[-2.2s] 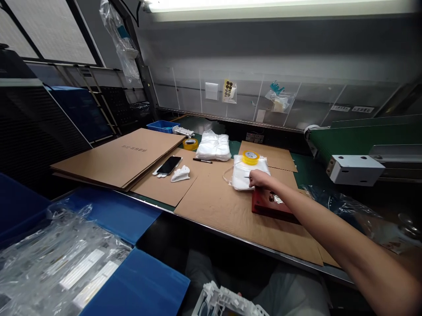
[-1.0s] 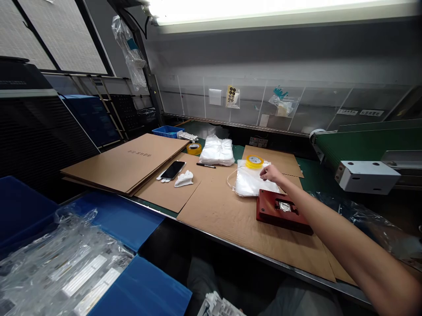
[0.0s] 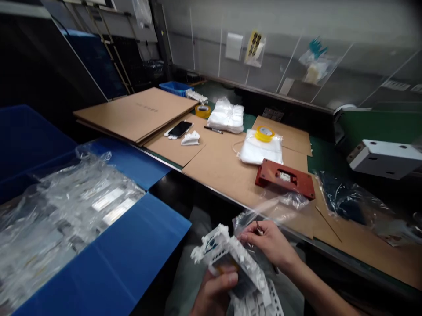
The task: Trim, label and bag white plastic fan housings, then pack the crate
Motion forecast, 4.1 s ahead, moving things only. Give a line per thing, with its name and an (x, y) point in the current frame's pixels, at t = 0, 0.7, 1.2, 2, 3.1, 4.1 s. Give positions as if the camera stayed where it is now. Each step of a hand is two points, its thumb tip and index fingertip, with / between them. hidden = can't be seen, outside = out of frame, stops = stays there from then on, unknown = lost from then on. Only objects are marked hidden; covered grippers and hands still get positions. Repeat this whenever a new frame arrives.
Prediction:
white plastic fan housing: (236, 272) (226, 272) (248, 293) (239, 296) (257, 281) (240, 264)
clear plastic bag: (270, 215) (300, 284) (301, 263) (278, 264) (256, 270) (258, 287)
cream-handled utility knife: (258, 230) (309, 296) (293, 294) (290, 315) (284, 291) (303, 281)
left hand: (236, 271)/(236, 258) (233, 271)/(231, 254) (241, 307)/(256, 249) (254, 274)/(244, 249) (235, 255)/(239, 271) (237, 262)/(241, 247)
right hand: (242, 232)/(247, 239) (298, 259)/(293, 266) (276, 292)/(269, 299) outside (262, 288)/(265, 300) (290, 272)/(276, 266)

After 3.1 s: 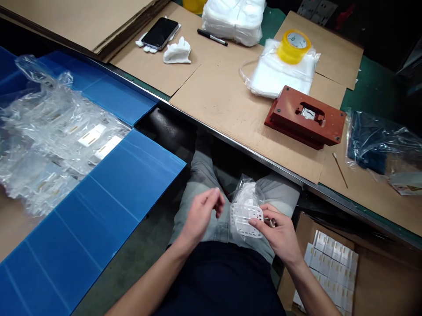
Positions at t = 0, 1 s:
white plastic fan housing: (247, 213) (231, 200)
clear plastic bag: (247, 206) (247, 217)
cream-handled utility knife: (272, 223) (292, 217)
left hand: (226, 194)/(229, 206) (229, 198)/(235, 186)
right hand: (251, 220)/(252, 227) (281, 210)/(268, 203)

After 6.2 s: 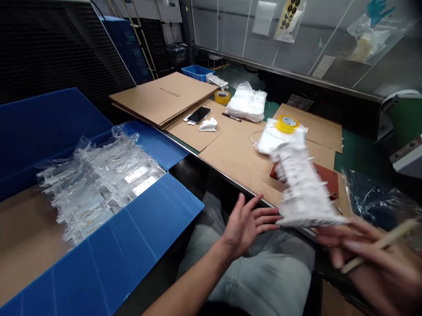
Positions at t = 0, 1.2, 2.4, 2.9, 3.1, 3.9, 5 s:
white plastic fan housing: hidden (251, 271) (249, 258) (257, 258) (257, 259) (258, 263) (266, 256)
cream-handled utility knife: hidden (281, 245) (283, 248) (288, 255) (288, 255) (286, 256) hidden
left hand: (245, 196)/(267, 195) (235, 234)/(262, 246) (254, 260)/(243, 230) (268, 290)/(253, 239) (267, 292)/(253, 239) (266, 295)/(250, 239) (251, 247)/(247, 228)

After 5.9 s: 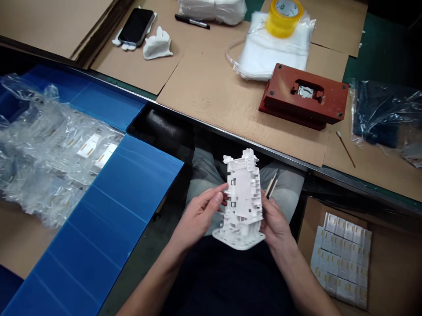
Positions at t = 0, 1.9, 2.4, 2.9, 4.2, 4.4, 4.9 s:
white plastic fan housing: (243, 200) hidden hidden (195, 196) (242, 211) (242, 211) (216, 188)
cream-handled utility knife: (271, 186) (258, 222) (265, 218) (268, 198) (263, 208) (264, 208) (271, 185)
right hand: (254, 193)/(244, 194) (281, 234)/(265, 222) (288, 233)/(266, 216) (285, 213)/(274, 197) (265, 274)/(240, 252) (264, 275)/(243, 250) (271, 189)/(265, 168)

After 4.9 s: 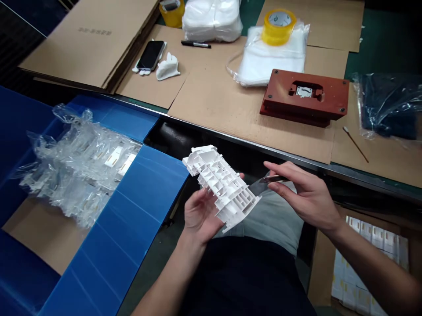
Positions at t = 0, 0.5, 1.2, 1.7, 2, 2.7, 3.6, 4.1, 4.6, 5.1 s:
white plastic fan housing: (221, 186) (213, 185) (199, 181) (198, 181) (198, 181) (194, 182) (224, 200) (244, 248) (247, 249) hidden
cream-handled utility knife: (272, 180) (267, 186) (262, 200) (260, 203) (261, 204) (252, 213) (304, 198) (304, 170) (305, 171) (278, 196)
left hand: (209, 184)/(227, 170) (218, 184)/(207, 173) (214, 187)/(188, 163) (215, 187)/(187, 164) (215, 188)/(189, 166) (211, 188)/(185, 166) (199, 177)/(224, 171) (218, 192)/(264, 211) (222, 192)/(267, 218) unknown
right hand: (273, 185)/(265, 165) (264, 192)/(263, 181) (250, 214)/(258, 189) (251, 211)/(254, 192) (250, 211)/(253, 196) (240, 222)/(245, 206) (278, 201)/(272, 181) (273, 208)/(261, 182) (276, 211)/(264, 185) (269, 200)/(264, 192)

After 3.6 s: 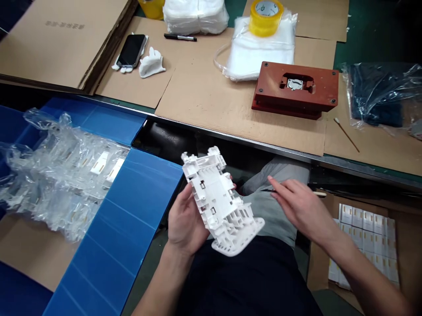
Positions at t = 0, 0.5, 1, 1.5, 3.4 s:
white plastic fan housing: (219, 202) (243, 252) (245, 252) hidden hidden
cream-handled utility knife: (300, 193) (299, 166) (300, 167) (274, 194) outside
left hand: (191, 180)/(217, 172) (212, 195)/(261, 210) (216, 194)/(265, 218) unknown
right hand: (274, 198)/(267, 178) (270, 207)/(256, 180) (273, 211)/(259, 184) (265, 199)/(260, 191) outside

